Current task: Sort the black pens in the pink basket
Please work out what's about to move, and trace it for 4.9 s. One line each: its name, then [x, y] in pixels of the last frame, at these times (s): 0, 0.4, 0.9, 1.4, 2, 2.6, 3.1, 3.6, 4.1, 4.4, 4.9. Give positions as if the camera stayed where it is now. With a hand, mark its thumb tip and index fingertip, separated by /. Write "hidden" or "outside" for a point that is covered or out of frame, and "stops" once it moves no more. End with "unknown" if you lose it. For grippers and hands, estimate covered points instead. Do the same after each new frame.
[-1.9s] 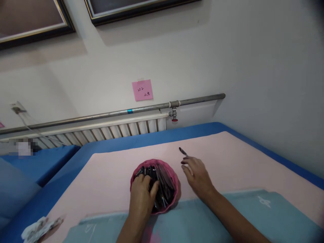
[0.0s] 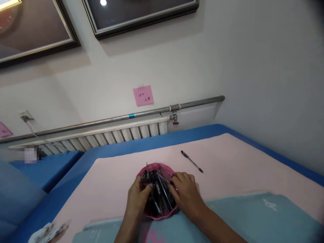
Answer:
thin black pen refill: [148, 174] hidden hidden hidden hidden hidden [134, 173] stops
left hand: [153, 183]/[150, 181] [125, 170]/[131, 186] [125, 172]/[129, 189] [151, 188]/[149, 190] [151, 189]/[148, 193] [146, 185]/[147, 190] [136, 173]/[134, 175] [138, 173]/[135, 175] stops
right hand: [171, 182]/[171, 186] [198, 158]/[191, 166] [204, 157]/[195, 170] [168, 190]/[167, 188] [171, 186]/[166, 184] [172, 184]/[168, 182] [169, 190]/[165, 191] stops

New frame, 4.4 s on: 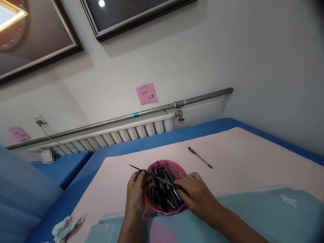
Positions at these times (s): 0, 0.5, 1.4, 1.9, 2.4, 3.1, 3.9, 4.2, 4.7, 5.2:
crumpled white tissue: [66, 229] [66, 229] [66, 229] [66, 229] [69, 231] [180, 170] [172, 175] [165, 173] [155, 169] [156, 169]
thin black pen refill: [143, 171] [144, 171] [168, 204] [174, 192] [180, 181] [193, 166] [182, 184] [182, 186] [182, 186] [185, 175]
left hand: [146, 170]/[143, 173] [147, 170]/[144, 173] [169, 194]/[169, 194] [149, 183]/[153, 181] [71, 230]/[64, 238] [179, 171]/[177, 169] [174, 172]/[172, 171] [168, 171]/[165, 168] [155, 168]/[155, 167] [158, 171]/[155, 164]
right hand: [179, 188]/[174, 189] [179, 187]/[175, 189] [175, 182]/[172, 185] unknown

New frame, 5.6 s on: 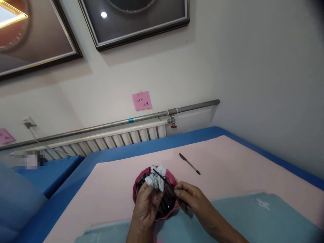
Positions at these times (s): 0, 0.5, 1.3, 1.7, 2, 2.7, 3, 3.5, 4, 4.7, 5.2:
crumpled white tissue: [156, 178] [166, 180] [150, 175] [168, 181] [153, 177] [129, 173] [131, 174] [82, 216] stops
thin black pen refill: [165, 180] [167, 182] [162, 190] [164, 190] [165, 190] [169, 191] [169, 187] [174, 180] [175, 190] [154, 168] [144, 171]
left hand: [158, 179]/[156, 174] [172, 188]/[169, 178] [154, 177]/[151, 174] [174, 186]/[171, 182] [157, 179]/[154, 177] [131, 177]/[132, 173] [132, 179]/[133, 169] [104, 192]/[99, 185] [160, 191]/[159, 182] [159, 173]/[157, 171] [146, 173]/[143, 170]
right hand: [174, 190]/[177, 197] [174, 192]/[177, 197] [172, 203]/[172, 209] [177, 194]/[176, 200] [170, 198]/[175, 207] [175, 194]/[182, 204] [175, 191]/[180, 200] [178, 187]/[182, 193] [178, 189]/[180, 197] [189, 167]/[187, 170] [196, 166]/[195, 169]

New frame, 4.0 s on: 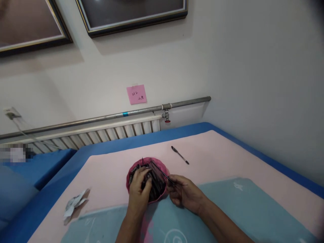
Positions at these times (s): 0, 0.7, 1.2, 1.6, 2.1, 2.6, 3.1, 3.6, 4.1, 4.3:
thin black pen refill: [165, 178] [146, 159] [138, 162] [131, 164] [130, 163] [130, 163] [130, 163] [141, 162] hidden hidden
clear pen barrel: hidden hidden hidden hidden [151, 172] [149, 172] [148, 172] [149, 169] [163, 165] [166, 163]
left hand: [152, 178]/[151, 170] [151, 162]/[150, 161] [140, 163]/[137, 161] [133, 164]/[130, 162] [134, 163]/[130, 163] [132, 162]/[129, 163] [132, 162]/[129, 164] [141, 164]/[143, 163] [140, 174]/[139, 175] [134, 189]/[140, 185]
right hand: [168, 177]/[169, 183] [180, 158]/[178, 161] [186, 158]/[185, 160] [159, 172]/[160, 175] [158, 175]/[153, 173] [158, 175]/[152, 175] [158, 176]/[152, 176] [158, 177]/[152, 175] [164, 169]/[163, 168] [167, 167]/[166, 167]

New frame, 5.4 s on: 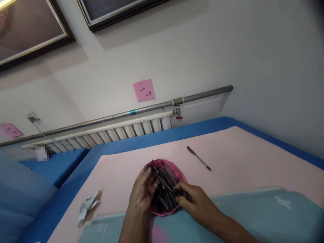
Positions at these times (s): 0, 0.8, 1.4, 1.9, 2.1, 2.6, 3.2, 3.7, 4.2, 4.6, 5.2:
clear pen barrel: [166, 185] [166, 184] [170, 183] [137, 173] [132, 173] [136, 174] [138, 175] [138, 177] [141, 176] [150, 173] [152, 174]
left hand: [152, 167]/[150, 167] [160, 173]/[158, 171] [167, 177]/[165, 175] [130, 169]/[130, 170] [125, 169]/[125, 170] [132, 170]/[130, 169] [133, 171]/[132, 169] [134, 171]/[132, 169] [136, 171]/[134, 169] [145, 168]/[143, 166] [149, 168]/[146, 167]
right hand: [178, 197]/[173, 196] [177, 196]/[173, 195] [176, 191]/[173, 189] [188, 174]/[185, 177] [183, 180]/[180, 182] [185, 190]/[178, 195] [182, 192]/[174, 192] [182, 175]/[177, 175] [181, 177]/[177, 179] [170, 181]/[166, 181] [170, 184]/[168, 185]

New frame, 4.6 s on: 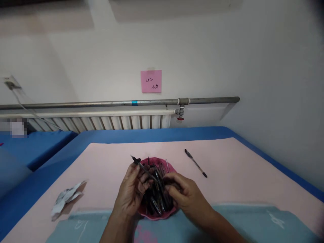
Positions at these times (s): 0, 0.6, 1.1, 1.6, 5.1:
left hand: [142, 165]/[139, 163] [147, 166]/[143, 164] stops
right hand: [170, 184]/[164, 183] [167, 187]/[165, 187] [168, 183]/[164, 180] [167, 186]/[162, 180] [178, 177]/[170, 170]

